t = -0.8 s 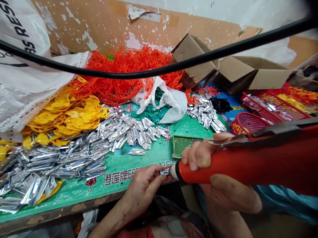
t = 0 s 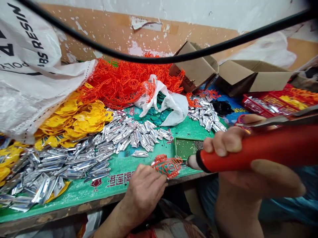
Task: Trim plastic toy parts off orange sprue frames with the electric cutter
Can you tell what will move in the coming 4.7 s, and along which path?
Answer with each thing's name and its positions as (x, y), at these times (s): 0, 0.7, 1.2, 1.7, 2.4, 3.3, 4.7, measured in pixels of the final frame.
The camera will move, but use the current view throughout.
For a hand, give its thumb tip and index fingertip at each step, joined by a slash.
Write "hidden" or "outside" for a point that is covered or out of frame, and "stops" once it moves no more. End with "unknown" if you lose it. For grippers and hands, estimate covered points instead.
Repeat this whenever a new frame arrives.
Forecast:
red electric screwdriver: hidden (252, 135) (264, 121) (255, 81) (238, 62) stops
orange toy car frame with teal roof: (167, 167) (165, 168) (157, 165) (136, 186) (94, 197) (101, 204) (123, 170)
yellow toy car hood: hidden hidden hidden hidden hidden (96, 121) (149, 169)
left hand: (164, 181)/(167, 184) (159, 186)/(166, 188) (155, 184)/(158, 189) (122, 178)/(129, 181) (82, 192)/(86, 187) (96, 199)/(102, 180) (136, 180)/(149, 164)
right hand: (251, 161)/(251, 123) (227, 143)/(237, 130) (210, 132)/(215, 130) (184, 123)/(223, 100) (97, 128)/(98, 122) (97, 124)/(97, 119) (148, 191)/(147, 152)

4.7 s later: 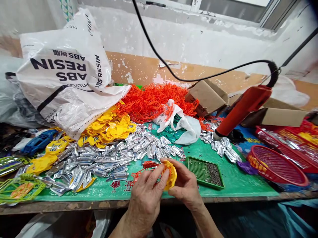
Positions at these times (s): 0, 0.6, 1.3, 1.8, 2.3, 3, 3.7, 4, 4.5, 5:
red electric screwdriver: (241, 110) (241, 110) (241, 110) (241, 110) (241, 110) (243, 130) (236, 133) (236, 134) (235, 134) (267, 138)
orange toy car frame with teal roof: (148, 172) (150, 170) (153, 203) (155, 209) (169, 213) (178, 213) (179, 211) (178, 212) (179, 211) (181, 214)
yellow toy car hood: (169, 175) (168, 173) (157, 172) (160, 178) (172, 181) (180, 183) stops
left hand: (157, 184)/(170, 170) (157, 186)/(171, 170) (153, 170)/(159, 173) (164, 182)/(164, 183) (175, 184)/(173, 186) (184, 187)/(181, 188) (184, 186)/(182, 187) (183, 187)/(181, 188) (184, 186)/(182, 186) (186, 184)/(185, 188)
right hand: (169, 194)/(168, 161) (163, 192)/(166, 162) (159, 177)/(155, 169) (160, 183)/(156, 177) unknown

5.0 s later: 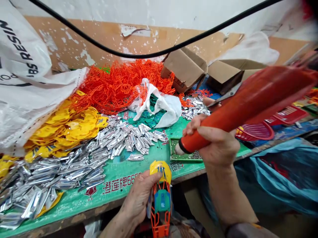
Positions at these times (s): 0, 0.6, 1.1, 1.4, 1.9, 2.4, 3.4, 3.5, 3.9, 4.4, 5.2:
red electric screwdriver: (243, 109) (222, 126) (225, 129) (224, 130) (237, 139) (228, 108) (209, 111) (209, 111) (215, 108) (245, 103) (251, 95)
orange toy car frame with teal roof: (161, 206) (160, 205) (160, 205) (161, 205) (160, 207) (161, 202) (161, 201) (161, 201) (161, 200) (163, 193) (165, 184)
yellow toy car hood: (160, 171) (159, 171) (160, 171) (159, 171) (159, 172) (161, 169) (161, 170) (161, 170) (160, 168) (160, 161) (159, 155)
left hand: (165, 173)/(166, 175) (164, 173)/(166, 175) (164, 172)/(167, 175) (165, 173)/(166, 177) (165, 175)/(163, 182) (163, 172)/(165, 174) (165, 172)/(166, 176) (165, 172)/(166, 176) (163, 170)/(165, 173) (164, 164)/(165, 167) (161, 157)/(162, 159)
right hand: (198, 127)/(202, 122) (181, 150)/(190, 121) (177, 153)/(180, 138) (173, 153)/(176, 142) (174, 160)/(179, 141) (193, 119)/(198, 119) (184, 121)/(186, 121) (184, 121)/(187, 121) (186, 118)/(188, 119) (198, 121)/(204, 119) (201, 118)/(208, 116)

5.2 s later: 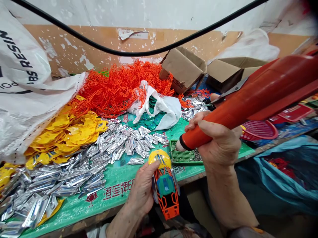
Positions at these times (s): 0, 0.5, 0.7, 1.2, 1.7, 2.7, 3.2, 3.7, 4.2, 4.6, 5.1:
red electric screwdriver: (251, 100) (262, 103) (261, 104) (253, 107) (251, 107) (242, 110) (226, 111) (212, 111) (209, 110) (206, 110) (231, 101)
orange toy car frame with teal roof: (166, 189) (176, 182) (177, 182) (174, 180) (171, 175) (155, 184) (161, 192) (163, 194) (162, 195) (163, 194) (166, 191)
yellow toy car hood: (160, 159) (169, 154) (171, 154) (167, 152) (165, 151) (152, 156) (160, 163) (163, 165) (162, 165) (162, 165) (163, 162)
left hand: (162, 161)/(163, 162) (173, 155)/(174, 159) (176, 154)/(175, 157) (170, 154)/(171, 154) (169, 152)/(170, 151) (155, 161)/(156, 158) (164, 168)/(162, 167) (165, 168)/(166, 170) (164, 168)/(166, 171) (166, 167)/(167, 170) (167, 165)/(167, 168)
right hand: (200, 122)/(208, 119) (211, 122)/(217, 122) (209, 122)/(216, 123) (206, 124)/(212, 121) (206, 123)/(209, 123) (204, 123)/(209, 125) (194, 122)/(198, 124) (185, 121)/(189, 122) (184, 120)/(189, 121) (182, 120)/(187, 121) (195, 116)/(200, 117)

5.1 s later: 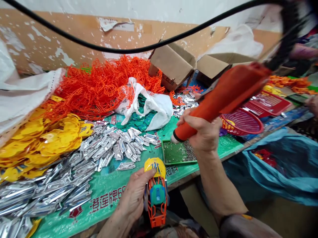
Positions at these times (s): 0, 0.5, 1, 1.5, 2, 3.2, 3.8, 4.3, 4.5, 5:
red electric screwdriver: (221, 100) (234, 118) (230, 125) (227, 128) (223, 136) (199, 110) (198, 110) (227, 114) (220, 120) (214, 123)
orange toy car frame with teal roof: (157, 198) (157, 201) (157, 196) (157, 196) (156, 198) (153, 204) (154, 200) stops
left hand: (158, 169)/(159, 172) (157, 170)/(159, 172) (153, 166)/(155, 168) (154, 166)/(155, 168) (154, 167)/(154, 168) (152, 177)/(159, 176) (153, 171)/(155, 174) (151, 167)/(156, 167) stops
right hand: (184, 118)/(190, 118) (182, 140)/(193, 123) (177, 149)/(188, 130) (175, 152)/(182, 140) (166, 159)/(171, 147) (175, 121)/(178, 120) (174, 122)/(178, 120) (183, 137)/(193, 126) (168, 151)/(177, 130) (165, 154)/(173, 135)

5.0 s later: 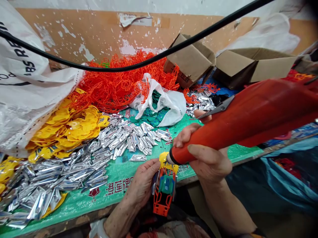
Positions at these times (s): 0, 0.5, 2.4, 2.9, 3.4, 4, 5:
red electric screwdriver: (241, 120) (238, 129) hidden hidden (223, 97) (217, 75) (217, 75)
orange toy car frame with teal roof: (164, 189) (163, 193) outside hidden hidden hidden hidden
yellow toy car hood: (168, 162) (167, 165) outside hidden hidden hidden hidden
yellow toy car hood: hidden hidden hidden hidden (82, 126) (67, 135) (81, 155)
bare orange toy car frame: hidden hidden hidden hidden hidden (135, 94) (151, 118)
left hand: (165, 162)/(168, 164) (165, 164)/(165, 166) outside (54, 217)/(58, 219) (96, 128)/(98, 124) (54, 132)/(50, 125) (78, 150)/(78, 147)
right hand: (186, 147)/(195, 129) (182, 153)/(186, 139) unknown

